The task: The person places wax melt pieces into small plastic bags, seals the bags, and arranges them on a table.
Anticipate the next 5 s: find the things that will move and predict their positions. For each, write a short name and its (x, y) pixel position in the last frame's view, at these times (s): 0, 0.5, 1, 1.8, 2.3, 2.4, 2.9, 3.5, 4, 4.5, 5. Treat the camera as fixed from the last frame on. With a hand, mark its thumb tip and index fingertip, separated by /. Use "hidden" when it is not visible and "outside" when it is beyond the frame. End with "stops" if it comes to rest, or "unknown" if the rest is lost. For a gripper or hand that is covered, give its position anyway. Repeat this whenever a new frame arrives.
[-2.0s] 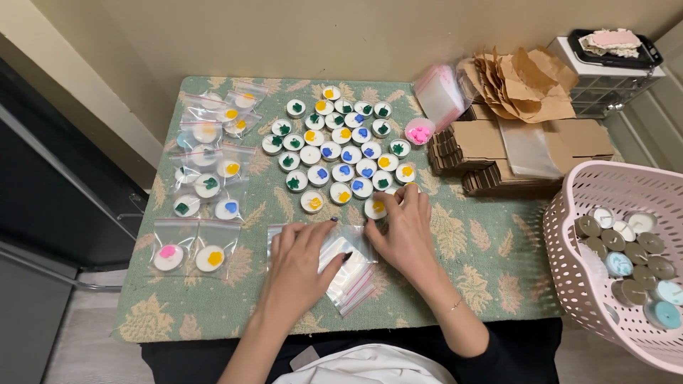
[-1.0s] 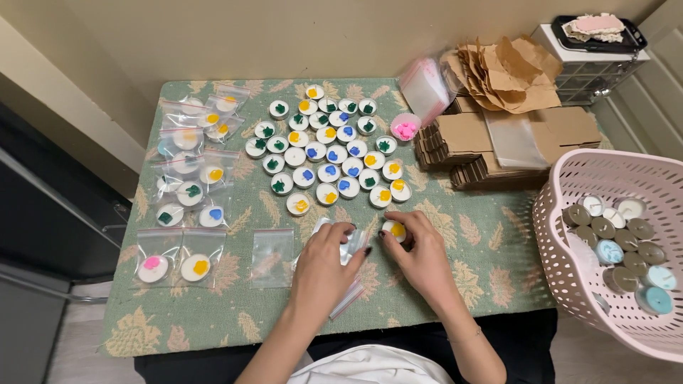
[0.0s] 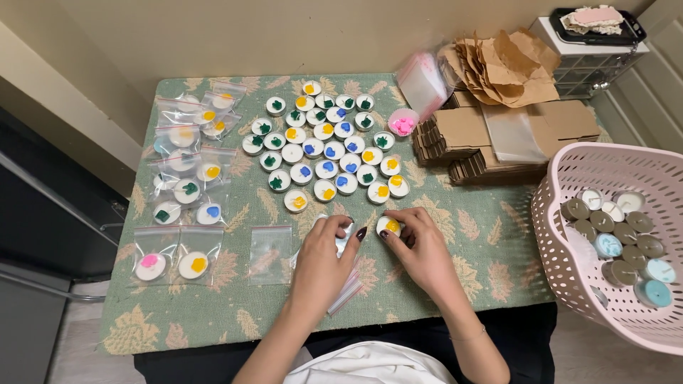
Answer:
small clear zip bag: (344, 239) (342, 236) (353, 233) (346, 233) (355, 229) (357, 228) (353, 235) (352, 226) (355, 242) stops
left hand: (356, 238)/(346, 224) (360, 245)/(349, 226) (350, 236)/(347, 215) (347, 235)/(337, 209) (355, 241)/(345, 227) (352, 236)/(343, 226) (348, 224)/(347, 225) (355, 230)/(350, 232) (371, 266)/(362, 214) (366, 262)/(359, 230) (364, 258)/(351, 226)
right hand: (386, 237)/(386, 215) (384, 233)/(385, 215) (367, 239)/(368, 224) (359, 243)/(346, 219) (364, 227)/(361, 214) (368, 228)/(364, 212) (358, 226)/(356, 224) (364, 229)/(360, 218) (367, 239)/(360, 237) (395, 234)/(389, 219) (392, 250)/(392, 220)

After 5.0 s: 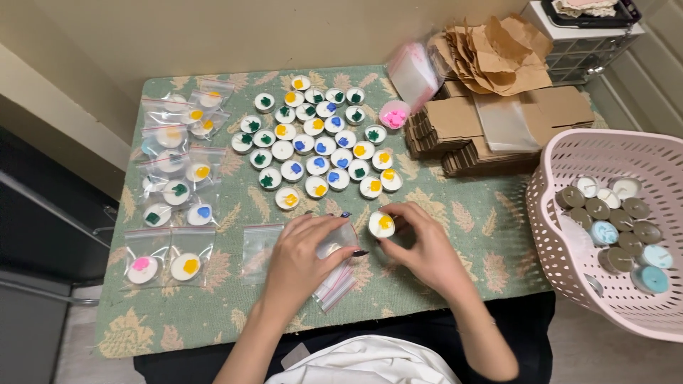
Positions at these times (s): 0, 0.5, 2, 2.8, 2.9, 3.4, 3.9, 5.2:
white tealight with yellow decoration: (382, 224) (356, 242) (324, 253) (309, 252) (305, 252) (283, 257) (144, 229) (145, 238)
small clear zip bag: (340, 239) (340, 246) (329, 240) (314, 240) (311, 238) (286, 246) (146, 218) (147, 229)
small clear zip bag: hidden hidden hidden hidden hidden hidden (317, 255) (330, 241)
left hand: (353, 253)/(339, 222) (359, 269)/(349, 228) (346, 252)/(333, 208) (315, 224)/(319, 218) (312, 222)/(315, 217) (272, 222)/(277, 210) (129, 190)/(123, 188) (325, 237)/(324, 210)
right hand: (381, 244)/(381, 214) (370, 258)/(363, 219) (349, 228)/(349, 202) (335, 224)/(334, 226) (330, 225)/(329, 224) (315, 226)/(308, 224) (349, 227)/(341, 217) (340, 234)/(331, 220)

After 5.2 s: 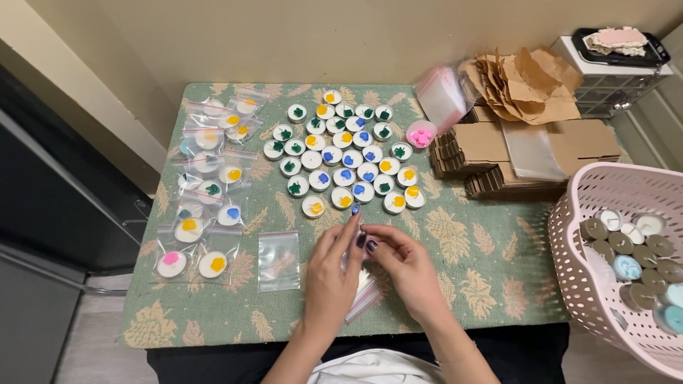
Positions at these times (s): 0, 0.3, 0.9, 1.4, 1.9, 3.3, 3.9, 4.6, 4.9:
small clear zip bag: (359, 251) (375, 246) (366, 246) (370, 258) (368, 256) (379, 253) (381, 245) (372, 239) (369, 236)
left hand: (357, 247)/(357, 220) (374, 257)/(370, 223) (364, 240)/(367, 223) (365, 253)/(366, 234) (364, 252)/(369, 233) (388, 274)/(375, 212) (392, 267)/(376, 219) (382, 256)/(375, 219) (379, 249)/(367, 216)
right hand: (371, 245)/(363, 230) (387, 233)/(385, 222) (376, 246)/(375, 226) (373, 251)/(361, 243) (373, 251)/(367, 257) (391, 237)/(379, 239) (395, 239)/(391, 229) (386, 251)/(380, 245) (395, 244)/(388, 232)

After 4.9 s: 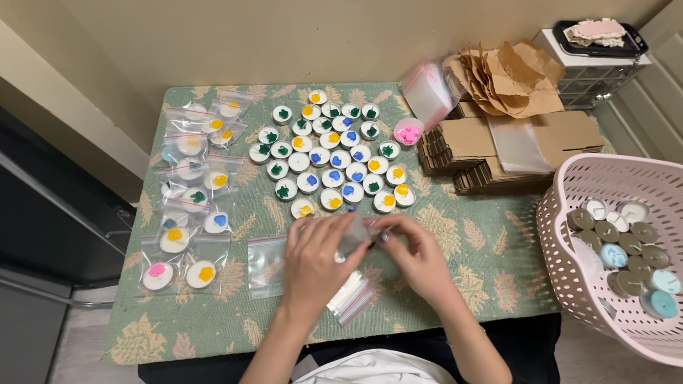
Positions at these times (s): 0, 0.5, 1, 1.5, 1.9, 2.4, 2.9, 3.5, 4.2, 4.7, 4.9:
white tealight with yellow decoration: (384, 202) (382, 200) (370, 225) (368, 226) (381, 226) (382, 229) (381, 227) (376, 228) (375, 227) (381, 225) (379, 236)
small clear zip bag: (355, 236) (340, 242) (334, 242) (334, 244) (330, 247) (340, 239) (340, 241) (359, 258) (360, 258) (346, 245) (350, 246)
left hand: (365, 248)/(352, 216) (352, 252)/(336, 223) (346, 255)/(328, 223) (349, 262)/(329, 223) (346, 264)/(327, 225) (353, 256)/(337, 214) (356, 260)/(340, 216) (371, 280)/(360, 235) (371, 281)/(358, 236) (361, 262)/(345, 220) (363, 264)/(350, 223)
right hand: (381, 242)/(374, 231) (382, 215)/(380, 204) (367, 242)/(369, 213) (376, 237)/(364, 217) (374, 242)/(376, 202) (393, 249)/(379, 212) (391, 243)/(386, 216) (385, 243)/(385, 220) (381, 246)/(381, 223) (384, 244)/(384, 220) (383, 253)/(381, 228)

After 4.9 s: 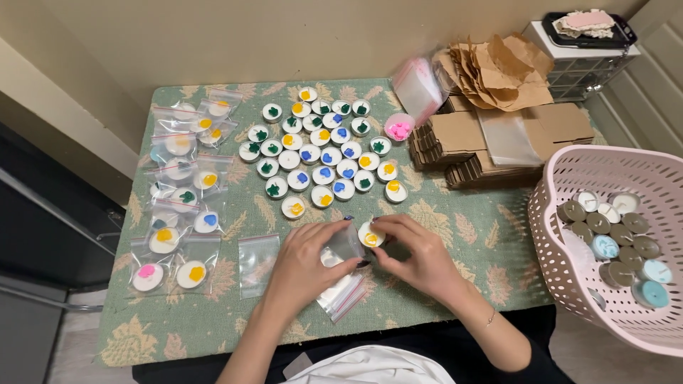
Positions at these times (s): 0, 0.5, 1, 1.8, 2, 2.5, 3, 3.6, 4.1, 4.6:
white tealight with yellow decoration: (371, 235) (365, 250) (362, 247) (368, 248) (367, 248) (363, 250) (356, 255) (360, 241) (359, 222) (359, 230)
small clear zip bag: (344, 245) (346, 255) (350, 250) (357, 251) (356, 252) (356, 253) (353, 256) (356, 243) (355, 225) (355, 232)
left hand: (357, 263)/(344, 222) (362, 272)/(355, 235) (365, 272)/(353, 228) (369, 273)/(352, 221) (367, 272)/(353, 223) (366, 273)/(353, 224) (362, 274)/(352, 224) (370, 272)/(357, 214) (367, 242)/(348, 194) (369, 244)/(346, 193)
right hand: (376, 252)/(374, 227) (376, 266)/(368, 234) (377, 250)/(371, 232) (381, 246)/(380, 241) (379, 247)/(379, 244) (376, 249)/(376, 245) (369, 252)/(370, 248) (373, 238)/(372, 235) (370, 220)/(371, 219) (376, 226)/(367, 222)

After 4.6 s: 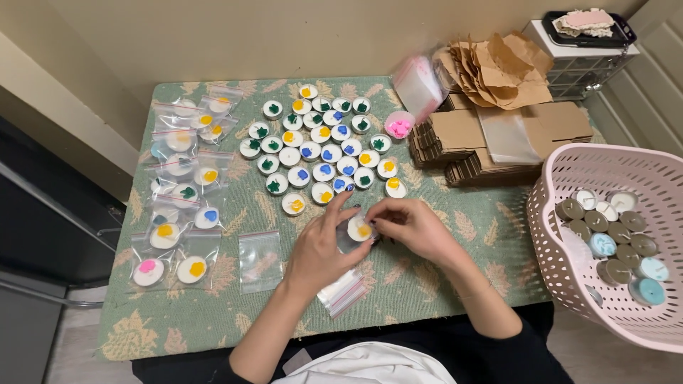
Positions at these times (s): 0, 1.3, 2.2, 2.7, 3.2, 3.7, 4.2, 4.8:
white tealight with yellow decoration: (360, 228) (358, 251) (342, 244) (336, 244) (332, 243) (353, 238) (365, 242) (358, 241)
small clear zip bag: (355, 230) (354, 251) (343, 245) (338, 244) (336, 243) (356, 237) (369, 237) (366, 234)
left hand: (369, 242)/(347, 191) (366, 265)/(367, 203) (355, 270)/(348, 206) (353, 266)/(344, 198) (351, 263)/(343, 201) (371, 254)/(353, 199) (387, 260)/(359, 196) (384, 256)/(355, 196)
right hand: (376, 225)/(368, 221) (381, 270)/(366, 254) (367, 266)/(352, 248) (371, 267)/(345, 249) (348, 265)/(339, 249) (373, 235)/(365, 234) (390, 234)/(379, 236) (386, 232)/(376, 228)

